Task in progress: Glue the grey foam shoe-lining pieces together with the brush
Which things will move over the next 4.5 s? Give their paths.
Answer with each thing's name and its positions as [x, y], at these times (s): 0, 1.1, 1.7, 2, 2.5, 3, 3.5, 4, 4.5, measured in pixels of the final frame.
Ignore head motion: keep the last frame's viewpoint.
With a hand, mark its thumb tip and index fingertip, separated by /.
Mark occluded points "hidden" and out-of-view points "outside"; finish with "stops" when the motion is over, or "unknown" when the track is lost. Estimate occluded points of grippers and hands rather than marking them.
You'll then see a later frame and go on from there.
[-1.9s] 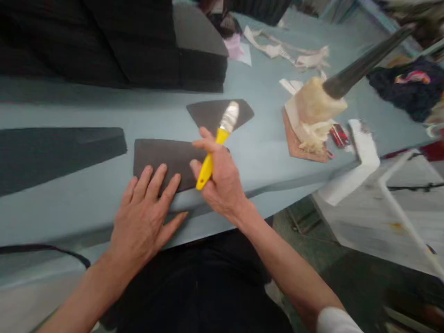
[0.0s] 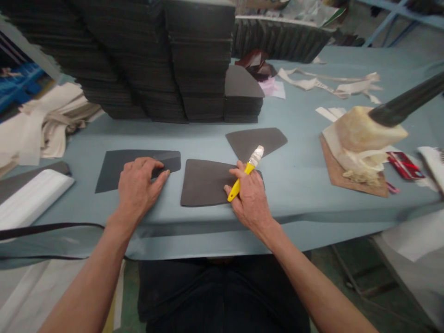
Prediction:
yellow-handled glue brush: [246, 174] [212, 165] [239, 158] [264, 163] [269, 167] [269, 168] [273, 171] [273, 172] [278, 173]
dark grey tapered lining piece with glossy strip: [136, 167] [160, 187] [191, 183] [212, 181] [217, 181] stops
left hand: [166, 172]/[162, 168] [185, 191]/[184, 190] [149, 191]/[151, 184] [161, 196]/[166, 188] [169, 198]/[175, 188] [170, 194]/[177, 184] [173, 195]/[181, 186] [182, 195]/[188, 185] [189, 196]/[195, 191]
right hand: [228, 187]/[229, 173] [189, 171]/[200, 167] [222, 167]/[228, 164] [245, 169]/[252, 166] [250, 174]/[259, 172] [251, 175]/[259, 173] [254, 177]/[262, 174] [255, 177]/[263, 174] [259, 179]/[266, 175]

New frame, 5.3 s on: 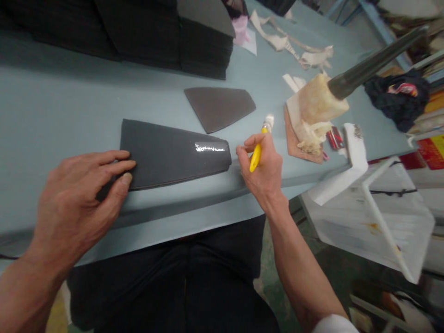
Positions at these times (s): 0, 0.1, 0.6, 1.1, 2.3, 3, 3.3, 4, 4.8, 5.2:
yellow-handled glue brush: [261, 143] [261, 144] [245, 152] [238, 156] [232, 164] [233, 163] [232, 164] [239, 167] [244, 148] [246, 148]
left hand: [132, 179]/[139, 169] [130, 178]/[137, 168] [130, 178]/[136, 170] [127, 177]/[133, 167] [206, 152]/[203, 143] [205, 147]/[201, 140] [206, 147]/[202, 145] [203, 149]/[204, 150] [208, 146]/[207, 143] [209, 147]/[205, 146]
right hand: [242, 149]/[248, 146] [242, 149]/[247, 147] [224, 159]/[227, 157] [214, 163]/[220, 162] [217, 164]/[216, 167] [216, 165]/[216, 167] [217, 165]/[215, 170] [221, 166]/[221, 170] [226, 151]/[228, 150] [225, 151]/[230, 150]

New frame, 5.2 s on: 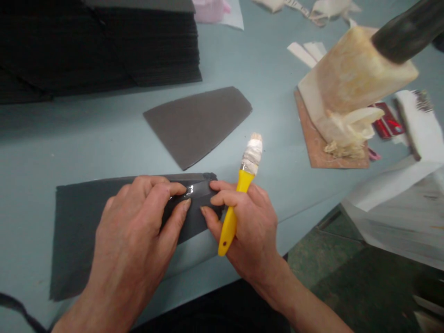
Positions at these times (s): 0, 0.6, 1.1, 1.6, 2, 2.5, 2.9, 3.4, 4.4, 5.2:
yellow-handled glue brush: [240, 194] [238, 193] [247, 194] [237, 178] [221, 171] [210, 156] [190, 174] [188, 166] stops
left hand: [184, 202]/[181, 195] [183, 202]/[184, 200] [183, 202]/[181, 198] [190, 210]/[184, 194] [189, 209]/[182, 187] [188, 210]/[176, 187] [187, 214]/[172, 192] [120, 214]/[116, 184] [121, 211]/[133, 184] [124, 214]/[137, 187]
right hand: [209, 201]/[214, 205] [207, 203]/[211, 206] [214, 203]/[219, 200] [219, 198]/[213, 195] [219, 191]/[207, 197] [214, 182]/[205, 189] [188, 204]/[179, 206] [181, 198]/[171, 184] [181, 202]/[176, 186] [184, 195]/[176, 182]

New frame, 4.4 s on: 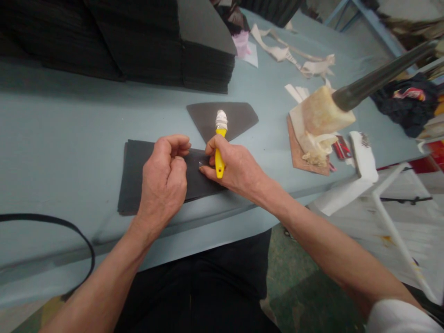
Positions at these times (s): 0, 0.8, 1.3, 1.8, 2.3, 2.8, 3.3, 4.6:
yellow-handled glue brush: [221, 144] [217, 144] [220, 144] [220, 145] [215, 155] [212, 154] [211, 154] [217, 154]
right hand: [207, 168]/[207, 155] [209, 164]/[204, 154] [209, 167]/[207, 154] [208, 168]/[207, 156] [210, 171]/[208, 169] [212, 167]/[211, 171] [211, 168]/[210, 173] [205, 169]/[205, 167]

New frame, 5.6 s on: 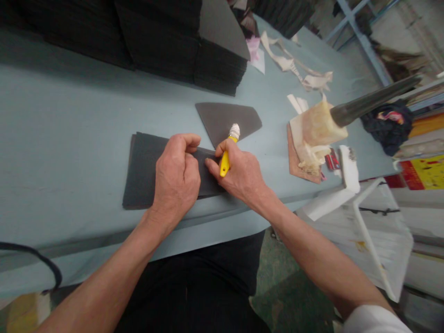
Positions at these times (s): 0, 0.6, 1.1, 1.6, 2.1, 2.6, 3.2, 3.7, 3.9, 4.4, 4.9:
yellow-handled glue brush: [229, 150] [232, 151] [237, 152] [266, 164] [259, 161] [255, 160] [253, 160] [253, 163] [249, 168] [246, 173] [245, 170]
left hand: [188, 158]/[199, 144] [187, 158]/[199, 144] [190, 158]/[201, 145] [218, 169]/[215, 157] [226, 171]/[210, 154] [220, 172]/[211, 154] [215, 174]/[213, 156] [214, 170]/[210, 159] [213, 166]/[214, 168] [216, 173]/[215, 176] [214, 171]/[212, 178]
right hand: [212, 161]/[216, 155] [218, 163]/[219, 155] [225, 165]/[224, 158] [249, 171]/[251, 170] [247, 169]/[247, 167] [243, 164]/[245, 160] [239, 166]/[245, 157] [235, 169]/[244, 164] [231, 172]/[239, 168] [228, 178]/[234, 177] [229, 175]/[231, 176]

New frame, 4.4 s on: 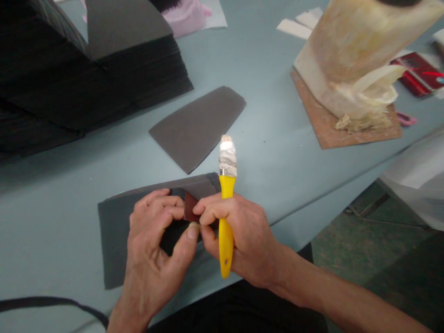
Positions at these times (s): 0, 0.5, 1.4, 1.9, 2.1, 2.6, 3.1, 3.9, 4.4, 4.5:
yellow-handled glue brush: [227, 204] [224, 201] [234, 195] [231, 209] [228, 214] [226, 213] [227, 210] [224, 202] [220, 193] [219, 192]
right hand: [202, 224]/[201, 228] [200, 220]/[200, 225] [208, 214]/[211, 212] [205, 220]/[202, 221] [204, 222]/[198, 224] [205, 227]/[196, 234] [204, 224]/[201, 227] [206, 220]/[200, 223] [203, 218]/[198, 219] [204, 218]/[198, 218]

